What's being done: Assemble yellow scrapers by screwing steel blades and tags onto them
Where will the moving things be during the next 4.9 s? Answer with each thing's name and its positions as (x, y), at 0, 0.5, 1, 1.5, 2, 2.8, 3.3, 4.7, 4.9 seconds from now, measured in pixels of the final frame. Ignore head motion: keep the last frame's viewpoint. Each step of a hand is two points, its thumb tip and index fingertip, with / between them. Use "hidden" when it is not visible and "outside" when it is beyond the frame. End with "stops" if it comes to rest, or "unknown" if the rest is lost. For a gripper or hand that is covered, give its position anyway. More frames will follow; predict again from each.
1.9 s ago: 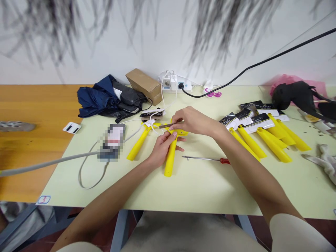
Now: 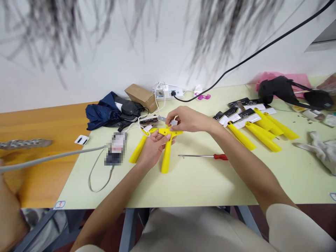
yellow plastic scraper: (167, 148) (164, 153) (163, 151) stops
steel blade: (167, 120) (164, 123) (168, 129) (169, 130) (170, 127) (169, 129) (166, 131) stops
left hand: (171, 135)/(168, 129) (168, 135)/(169, 136) (166, 135)/(168, 135) (164, 134)/(165, 135) (164, 134)/(166, 135) (163, 133)/(165, 135) (165, 135)/(167, 135) (163, 135)/(163, 137) (162, 134)/(163, 138)
right hand: (174, 129)/(168, 128) (171, 126)/(166, 123) (175, 127)/(175, 129) (177, 128)/(181, 130) (175, 126)/(181, 129) (175, 128)/(177, 132) (170, 132)/(172, 133) (175, 132)/(174, 136) (176, 133)/(175, 136)

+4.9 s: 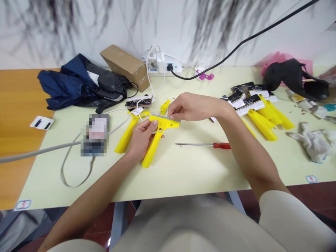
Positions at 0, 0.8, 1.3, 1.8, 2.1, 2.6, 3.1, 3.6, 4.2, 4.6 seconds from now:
steel blade: (163, 117) (164, 114) (164, 113) (167, 114) (171, 118) (167, 117) (161, 114) (161, 114) (163, 114) (160, 112)
small screw: (181, 146) (181, 146) (181, 146) hidden hidden hidden hidden hidden hidden (167, 117)
left hand: (157, 120)/(158, 124) (163, 124)/(162, 118) (162, 123)/(162, 118) (162, 123)/(163, 124) (165, 125)/(166, 125) (165, 122)/(163, 122) (161, 120)/(159, 120) (161, 120)/(159, 121) (161, 121)/(160, 120) (159, 119)/(156, 120)
right hand: (175, 118)/(173, 123) (175, 109)/(174, 110) (184, 145)/(181, 147) (180, 141)/(182, 139) (183, 137)/(185, 137) (179, 121)/(175, 124) (172, 116)/(169, 121) (175, 119)/(171, 122) (169, 123)/(170, 116) (203, 127)/(208, 117)

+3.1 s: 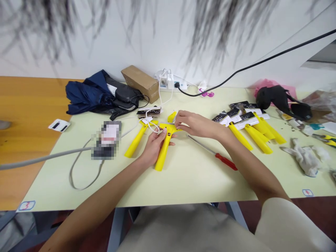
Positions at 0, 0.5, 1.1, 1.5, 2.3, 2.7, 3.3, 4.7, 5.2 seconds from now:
red-handled screwdriver: (213, 153) (213, 153) (213, 153) (213, 153) (237, 90) (187, 93) (182, 96) (184, 99) (183, 106)
right hand: (180, 126)/(176, 130) (181, 128)/(178, 132) (176, 132)/(177, 126) (207, 137)/(211, 129) (234, 111)/(240, 100) (186, 90)/(183, 51) (178, 91)/(174, 60) (183, 97)/(180, 69) (182, 109)/(168, 86)

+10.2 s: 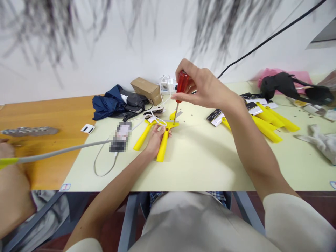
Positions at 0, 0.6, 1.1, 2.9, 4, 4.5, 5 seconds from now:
red-handled screwdriver: (178, 99) (179, 100) (182, 102) (230, 159) stops
black and white cardboard tag: (154, 111) (154, 111) (154, 111) (154, 111) (154, 111) (154, 111) (172, 111)
left hand: (168, 126)/(163, 126) (168, 126)/(163, 125) (167, 124)/(162, 126) (177, 134)/(173, 123) (173, 126)/(173, 125) (172, 124)/(173, 130) (172, 124)/(174, 129)
right hand: (172, 103)/(178, 85) (175, 102)/(176, 86) (177, 100)/(182, 87) outside unknown

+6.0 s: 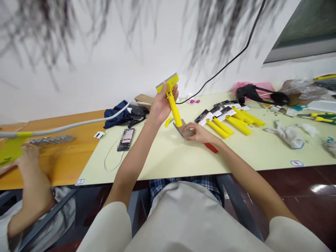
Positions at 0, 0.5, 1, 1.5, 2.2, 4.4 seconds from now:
yellow plastic scraper: (172, 100) (174, 110) (178, 103) (182, 118) (186, 129) (213, 124)
steel blade: (166, 80) (170, 92) (172, 82) (183, 101) hidden hidden
black and white cardboard tag: (182, 130) (184, 131) (184, 132) (182, 135) (184, 119) (210, 109)
left hand: (166, 81)/(171, 82) (170, 92)/(174, 94) (170, 83)/(175, 83) (184, 102)/(184, 104) (188, 112)/(185, 112) unknown
right hand: (187, 139)/(183, 133) (186, 138)/(185, 137) (184, 144)/(185, 138) (189, 141)/(184, 134) (197, 120)/(190, 121) (210, 111)/(217, 111)

